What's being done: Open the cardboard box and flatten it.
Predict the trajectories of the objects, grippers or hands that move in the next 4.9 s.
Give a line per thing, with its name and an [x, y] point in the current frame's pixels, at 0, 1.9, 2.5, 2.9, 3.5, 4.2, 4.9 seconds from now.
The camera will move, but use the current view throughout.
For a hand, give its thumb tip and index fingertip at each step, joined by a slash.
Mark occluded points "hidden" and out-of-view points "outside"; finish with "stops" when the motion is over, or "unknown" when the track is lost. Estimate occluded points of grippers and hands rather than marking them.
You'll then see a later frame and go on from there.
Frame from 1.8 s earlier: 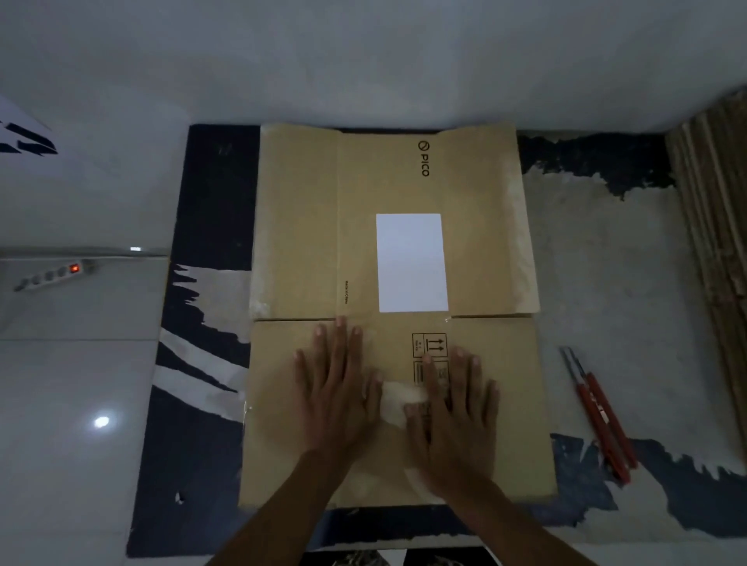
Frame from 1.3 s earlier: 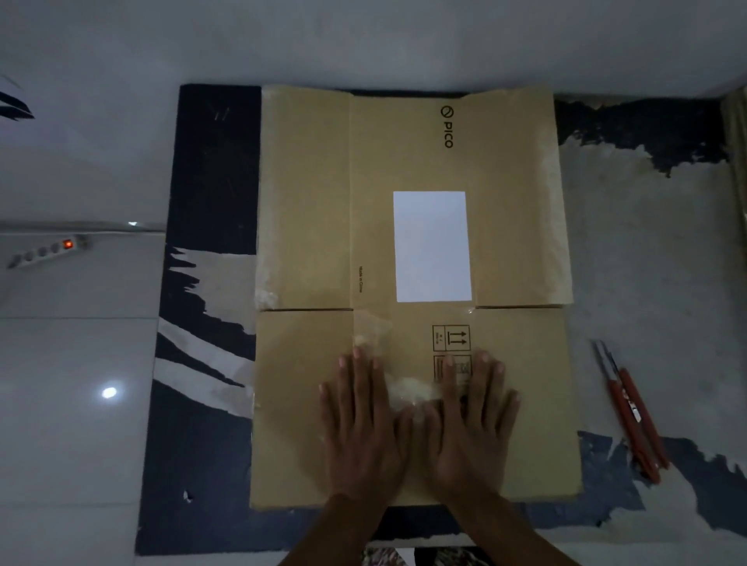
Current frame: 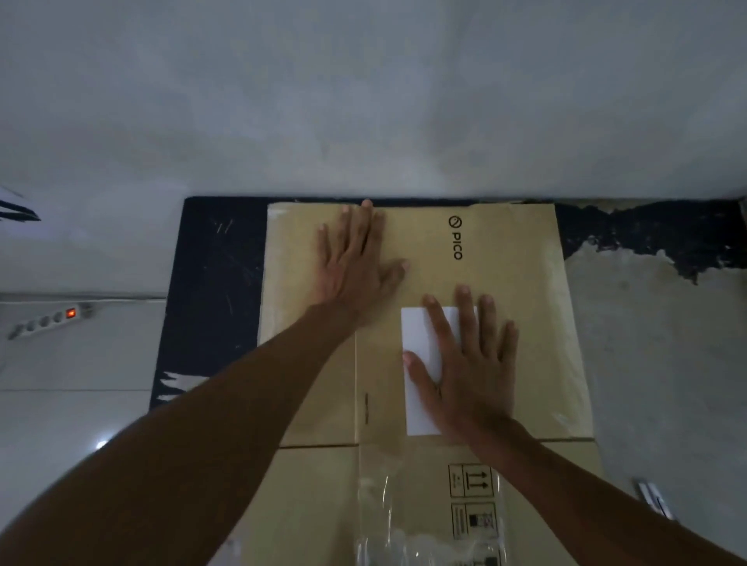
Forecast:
flattened cardboard box with white label: [426, 441] [430, 424] [423, 444] [422, 466] outside hidden outside
left hand: [401, 263]/[375, 211] [392, 206]/[293, 205] [388, 359]/[348, 311] [296, 418]/[271, 417] [254, 417]/[261, 409] outside outside
right hand: [412, 352]/[438, 299] [440, 264]/[525, 215] [476, 311]/[528, 260] [538, 399]/[577, 396] [639, 467]/[626, 448] unknown

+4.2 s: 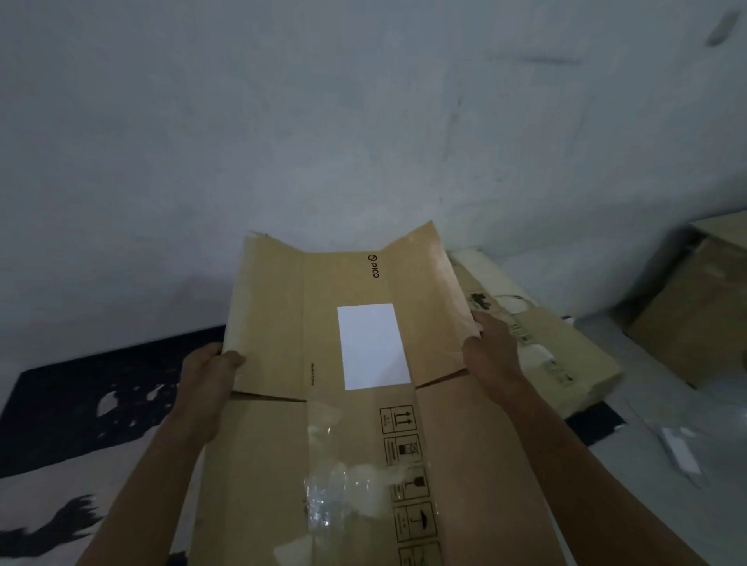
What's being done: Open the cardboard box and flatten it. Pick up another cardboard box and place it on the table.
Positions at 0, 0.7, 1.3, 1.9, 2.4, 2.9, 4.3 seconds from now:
flattened cardboard box with white label: [362, 394] [509, 307] [507, 301] [500, 304] [502, 304] [508, 309] [508, 309]
left hand: [242, 354]/[253, 357] [406, 301]/[408, 301] [419, 320]/[405, 318] [440, 318]/[397, 305] [449, 317]/[444, 307] [368, 370]/[351, 364] outside
right hand: [475, 343]/[466, 314] [568, 277]/[565, 258] [546, 289]/[534, 281] [501, 306]/[528, 284] [489, 311]/[478, 301] [411, 351]/[400, 335] outside

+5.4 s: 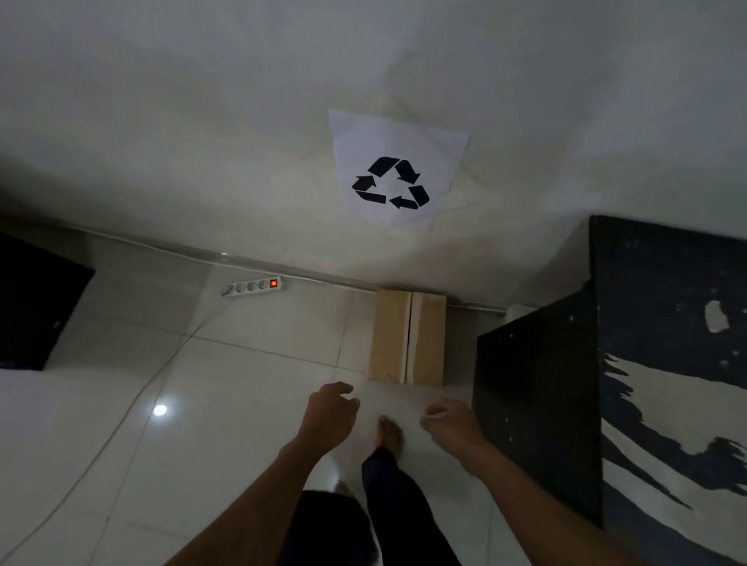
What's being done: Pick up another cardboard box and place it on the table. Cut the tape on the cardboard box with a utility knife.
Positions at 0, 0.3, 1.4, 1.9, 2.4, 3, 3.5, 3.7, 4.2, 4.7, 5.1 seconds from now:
taped cardboard box with UN 3481 mark: [409, 337] [409, 337] [406, 334] [401, 320] [462, 337] outside outside outside outside outside outside
left hand: [355, 399]/[351, 392] [354, 372]/[352, 367] [387, 324]/[381, 322] [350, 284]/[350, 305] [368, 303]/[386, 319] unknown
right hand: [420, 421]/[422, 413] [415, 394]/[418, 391] [420, 334]/[425, 331] [430, 327]/[438, 321] [574, 399]/[533, 394] outside outside outside outside outside outside

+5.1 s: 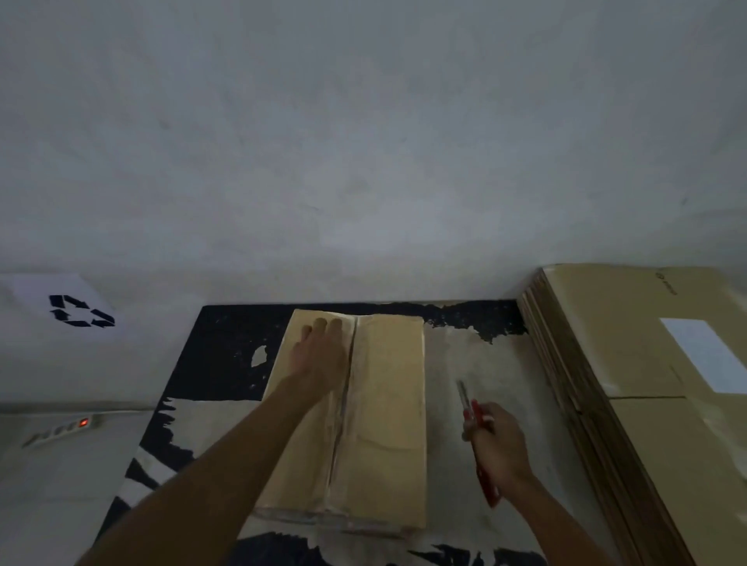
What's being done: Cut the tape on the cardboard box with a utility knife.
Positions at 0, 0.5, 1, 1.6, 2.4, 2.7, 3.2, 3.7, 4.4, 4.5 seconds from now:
taped cardboard box with UN 3481 mark: [348, 418] [354, 421] [354, 441] [354, 442] [355, 458] [358, 461] [354, 461] [351, 464] [351, 478] [353, 481]
red utility knife: [479, 443] [399, 394] [315, 396] [309, 394] [344, 436] [393, 475] [391, 476] [449, 516] [447, 532] [453, 539]
left hand: [338, 344]/[339, 326] [333, 348]/[309, 321] [268, 381]/[272, 399] [265, 380]/[268, 401] [267, 381]/[268, 402] [270, 384]/[263, 397] [339, 454]/[321, 412] [339, 459]/[324, 418] outside/[357, 487] outside/[360, 493]
right hand: [468, 427]/[465, 420] [383, 377]/[375, 365] [302, 396]/[299, 385] [305, 394]/[301, 383] [342, 440]/[338, 427] [389, 481]/[379, 460] [406, 486]/[395, 479] outside/[451, 517] outside/[452, 524] outside/[451, 543]

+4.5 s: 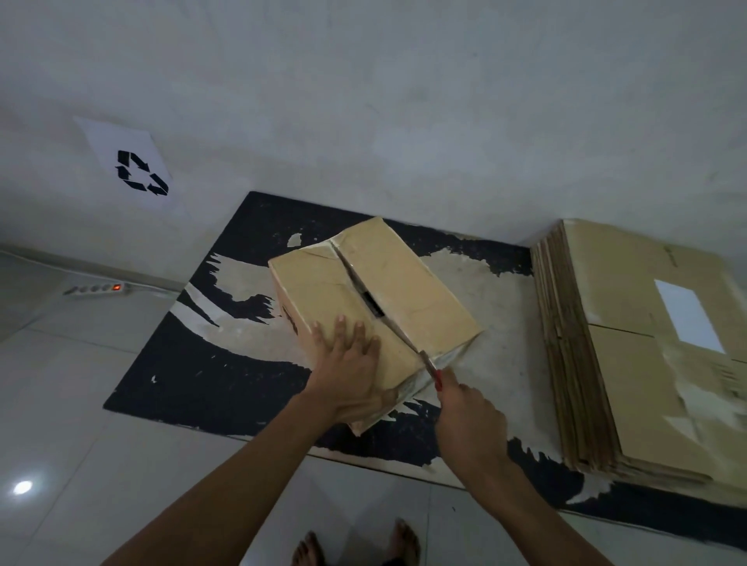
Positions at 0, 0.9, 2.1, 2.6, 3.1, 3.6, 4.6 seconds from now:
taped cardboard box with UN 3481 mark: [371, 317] [374, 320] [374, 318] [375, 319] [376, 319] [396, 314] [420, 319]
red utility knife: [438, 378] [458, 399] [496, 396] [501, 387] [467, 354] [445, 370] [473, 392]
left hand: [403, 388]/[373, 333] [380, 391]/[362, 351] [411, 322]/[405, 335] [374, 318]/[371, 316] [339, 312]/[290, 244] [353, 333]/[316, 355] [399, 382]/[378, 354]
right hand: [443, 393]/[438, 369] [423, 398]/[415, 382] [462, 396]/[456, 376] [468, 379]/[474, 395] [425, 361]/[459, 316] [413, 367]/[433, 330] [450, 389]/[464, 392]

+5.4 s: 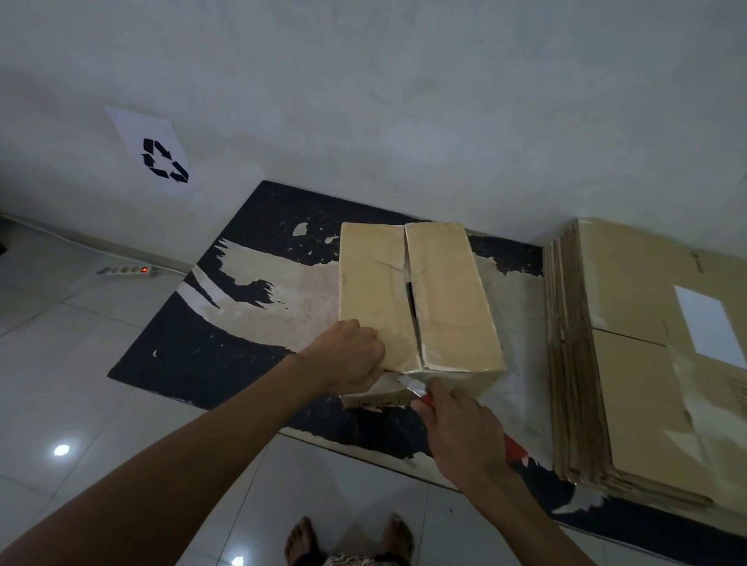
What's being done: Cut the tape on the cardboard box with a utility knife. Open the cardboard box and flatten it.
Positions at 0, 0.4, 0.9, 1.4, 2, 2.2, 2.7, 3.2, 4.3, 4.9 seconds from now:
taped cardboard box with UN 3481 mark: [417, 309] [418, 308] [416, 308] [416, 308] [416, 307] [419, 307] [426, 305] [403, 307] [403, 310] [398, 316]
red utility knife: [455, 415] [468, 408] [455, 392] [454, 384] [510, 387] [545, 419] [516, 441] hidden [515, 434] [515, 434]
left hand: [387, 364]/[370, 357] [383, 363]/[373, 358] [392, 364]/[375, 350] [446, 331]/[420, 333] [430, 302]/[434, 318] [432, 313]/[428, 334] [368, 307]/[387, 289] [357, 331]/[346, 350] [341, 325]/[340, 348] [395, 334]/[387, 339]
right hand: [415, 395]/[423, 383] [430, 387]/[433, 381] [440, 384]/[432, 374] [440, 378]/[455, 392] [479, 386]/[483, 403] [534, 373]/[522, 382] [497, 395]/[499, 411] [406, 352]/[447, 307] [475, 335]/[477, 350] [495, 318]/[475, 339]

